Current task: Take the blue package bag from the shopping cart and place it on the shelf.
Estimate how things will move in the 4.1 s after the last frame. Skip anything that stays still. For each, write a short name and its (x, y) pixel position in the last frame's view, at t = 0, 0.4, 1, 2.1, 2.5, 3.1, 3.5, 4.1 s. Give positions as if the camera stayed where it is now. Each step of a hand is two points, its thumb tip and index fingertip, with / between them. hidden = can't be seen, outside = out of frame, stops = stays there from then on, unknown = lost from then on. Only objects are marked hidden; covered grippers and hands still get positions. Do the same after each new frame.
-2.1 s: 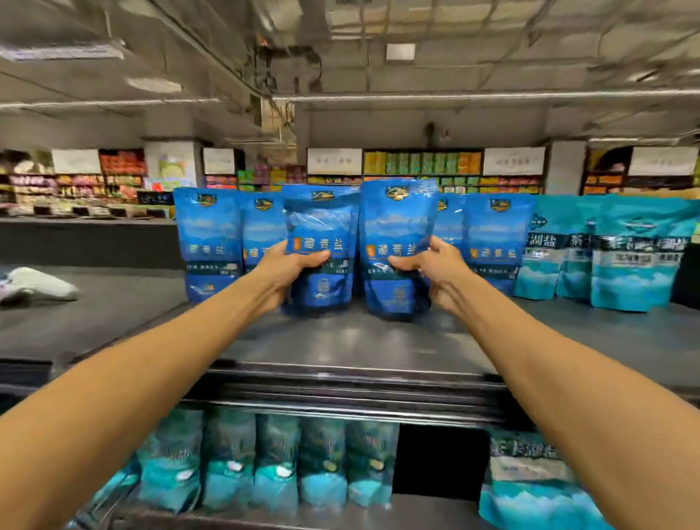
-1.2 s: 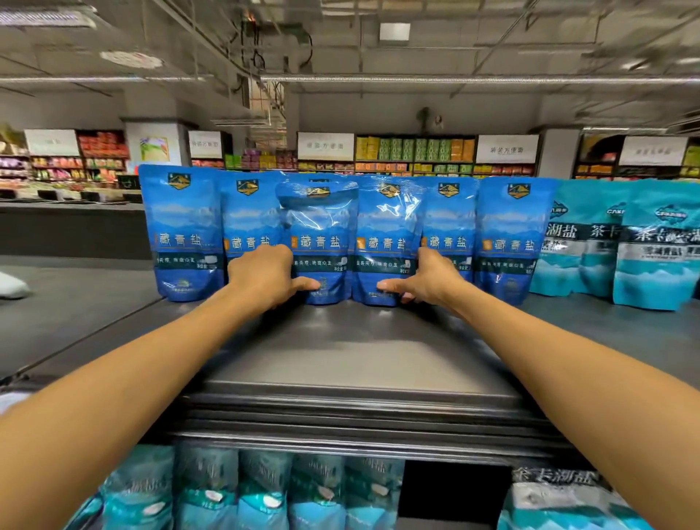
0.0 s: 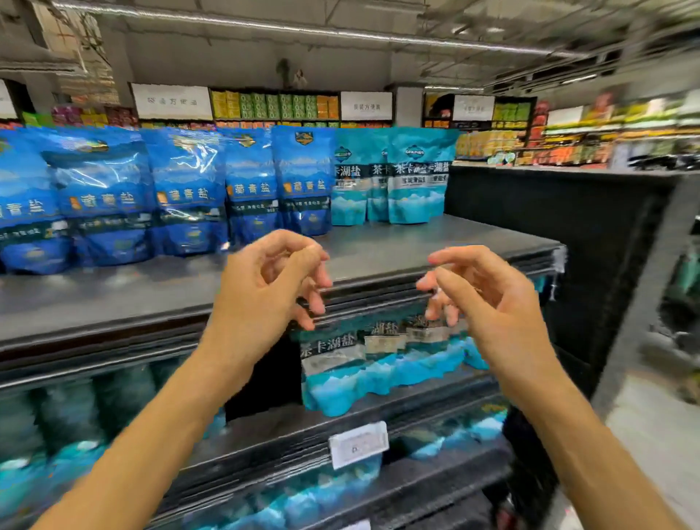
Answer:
blue salt bag: hidden hidden hidden outside outside outside outside (573, 388)
left hand: (316, 250)/(325, 264) (606, 497)/(611, 511) outside outside outside outside unknown
right hand: (438, 274)/(430, 270) outside outside outside outside outside outside outside

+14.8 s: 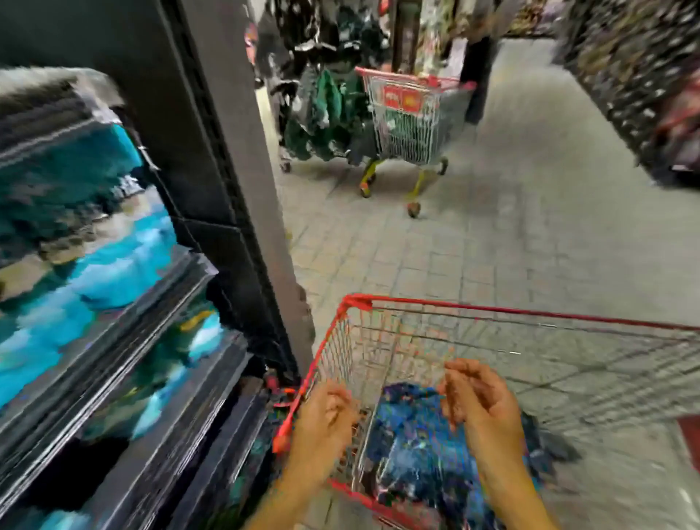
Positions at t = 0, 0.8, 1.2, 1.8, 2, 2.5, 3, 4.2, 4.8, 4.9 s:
blue salt bag: hidden hidden (402, 460) (405, 472) (416, 465) (418, 383) (340, 315) hidden hidden hidden
blue salt bag: hidden (455, 456) (455, 456) (449, 467) (462, 467) (533, 416) (538, 342) hidden hidden hidden
left hand: (348, 408)/(351, 410) (415, 450)/(405, 457) (399, 471)/(394, 455) (415, 493)/(398, 477) (426, 482)/(415, 469) (431, 394)/(415, 381) (358, 335)/(335, 313) unknown
right hand: (450, 377)/(444, 372) (479, 472)/(482, 479) (446, 473)/(479, 488) (438, 493)/(450, 492) (451, 494)/(459, 485) (515, 423)/(530, 417) (525, 368)/(531, 338) unknown

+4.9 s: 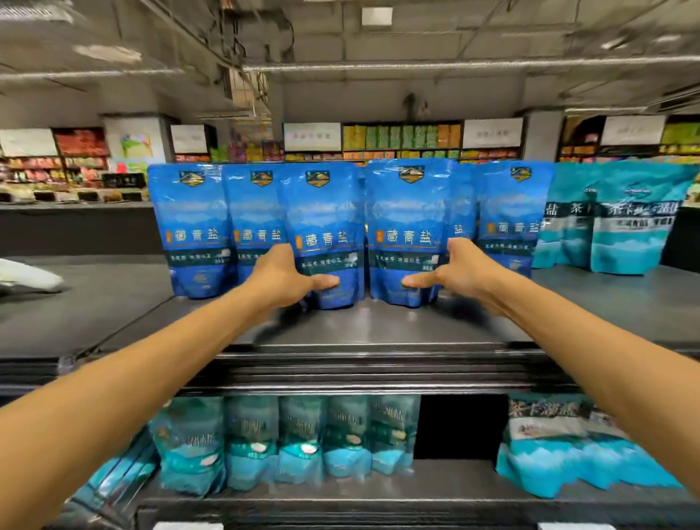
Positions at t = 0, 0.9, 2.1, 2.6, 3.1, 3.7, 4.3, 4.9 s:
blue salt bag: (408, 232) (392, 227) (483, 235) stops
left hand: (338, 281)/(313, 274) (333, 275)/(289, 273) outside outside outside outside outside outside
right hand: (399, 281)/(423, 268) (389, 273)/(427, 274) outside unknown

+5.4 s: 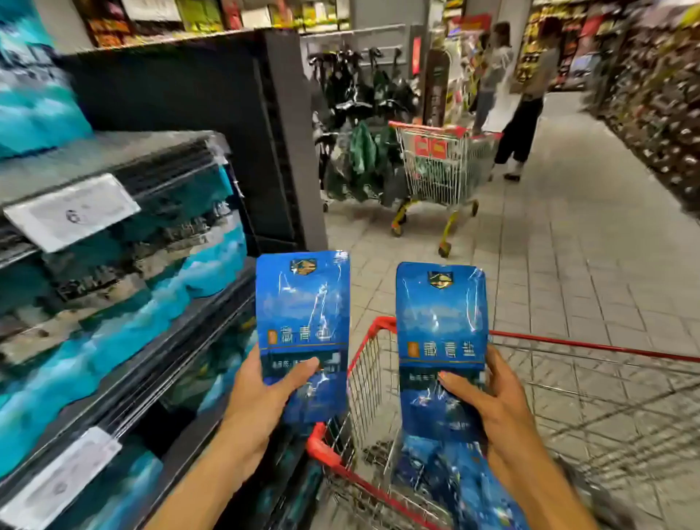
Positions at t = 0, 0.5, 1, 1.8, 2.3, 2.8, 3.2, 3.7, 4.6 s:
blue salt bag: (303, 334) outside hidden outside hidden hidden hidden hidden hidden
blue salt bag: (442, 350) (209, 262) outside outside outside outside outside hidden hidden
left hand: (319, 365)/(302, 337) outside unknown
right hand: (439, 386)/(457, 340) (198, 316)/(197, 250) outside outside outside outside (321, 319)/(319, 320) (521, 425)/(515, 425) outside

